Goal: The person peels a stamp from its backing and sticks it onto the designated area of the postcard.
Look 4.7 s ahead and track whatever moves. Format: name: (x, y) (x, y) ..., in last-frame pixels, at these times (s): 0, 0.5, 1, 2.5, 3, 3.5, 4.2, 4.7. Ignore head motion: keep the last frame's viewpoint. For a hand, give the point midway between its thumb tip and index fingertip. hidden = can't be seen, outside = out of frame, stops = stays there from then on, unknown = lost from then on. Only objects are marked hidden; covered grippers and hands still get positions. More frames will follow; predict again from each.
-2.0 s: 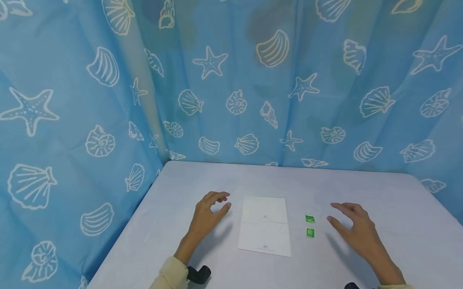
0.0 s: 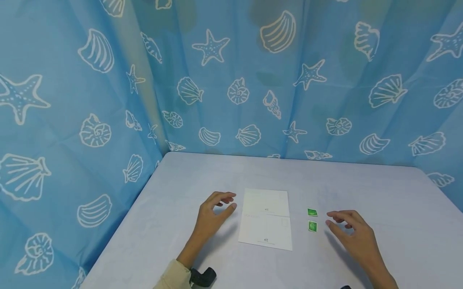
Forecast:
left hand: (240, 197) (241, 199) (243, 200) (247, 204) stops
right hand: (325, 213) (323, 215) (321, 216) (319, 221) (319, 221) (316, 222) (316, 224) (317, 220)

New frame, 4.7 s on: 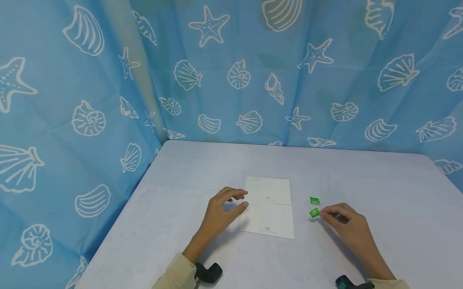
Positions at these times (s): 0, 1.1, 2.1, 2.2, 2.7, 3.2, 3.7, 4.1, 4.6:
small green stamp: (315, 213) (309, 214) (304, 214) (304, 214) (301, 217) (299, 219) (297, 220) (295, 220) (292, 222)
left hand: (251, 196) (255, 199) (260, 203) (260, 203) (261, 204) (262, 206) (264, 207) (266, 209) (269, 212)
right hand: (320, 209) (315, 210) (310, 212) (310, 212) (307, 213) (305, 214) (303, 215) (302, 215) (298, 216)

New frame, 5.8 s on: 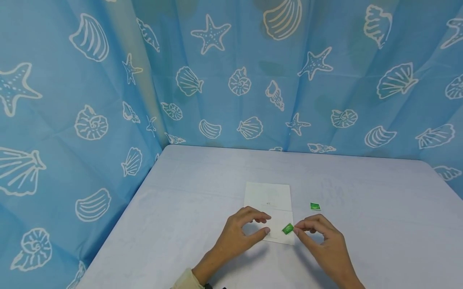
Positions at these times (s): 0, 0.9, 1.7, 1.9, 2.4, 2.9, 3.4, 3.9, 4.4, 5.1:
small green stamp: (288, 229) (285, 231) (283, 233) (281, 233) (280, 234) (279, 234) stops
left hand: (272, 220) (274, 224) (276, 226) (276, 227) (277, 228) (278, 229) (278, 230) stops
right hand: (294, 223) (292, 226) (289, 228) (289, 228) (287, 230) (287, 230) (286, 232) (284, 233) (289, 228) (279, 238)

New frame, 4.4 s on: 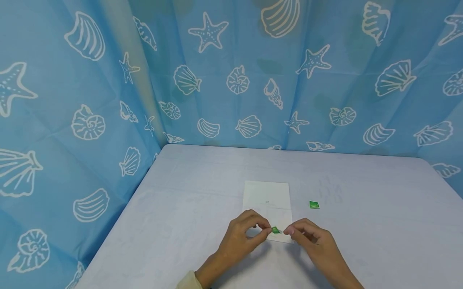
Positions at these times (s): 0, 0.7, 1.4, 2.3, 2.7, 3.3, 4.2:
right hand: (288, 226) (278, 236) (283, 231) (284, 226) (285, 229) (279, 233) (287, 229)

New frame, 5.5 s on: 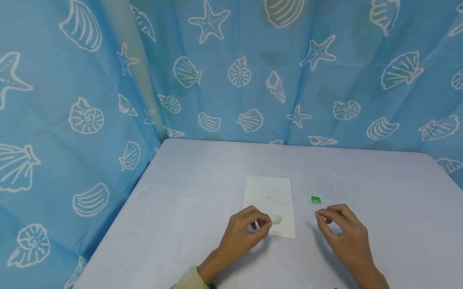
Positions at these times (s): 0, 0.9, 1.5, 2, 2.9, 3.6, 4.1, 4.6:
small green stamp: (276, 218) (276, 218) (274, 217) (277, 220) (279, 225) (280, 223) (279, 225) (285, 221)
thin translucent stamp backing: (313, 212) (308, 223) hidden hidden hidden hidden hidden hidden
right hand: (318, 214) (314, 224) (299, 220) (284, 225) (285, 225) (286, 221) (284, 223) (290, 219)

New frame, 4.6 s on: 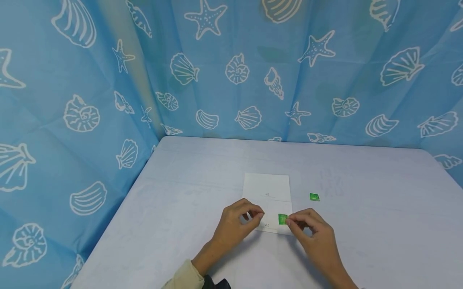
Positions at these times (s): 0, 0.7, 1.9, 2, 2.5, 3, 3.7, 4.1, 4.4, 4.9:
small green stamp: (283, 219) (287, 217) (297, 205) (296, 203) (295, 197) (292, 192) (288, 187) stops
left hand: (265, 212) (246, 200) (246, 204) (246, 205) (246, 206) (246, 206) (245, 199) (243, 188) stops
right hand: (288, 217) (293, 215) (301, 203) (301, 202) (299, 197) (297, 192) (294, 187) stops

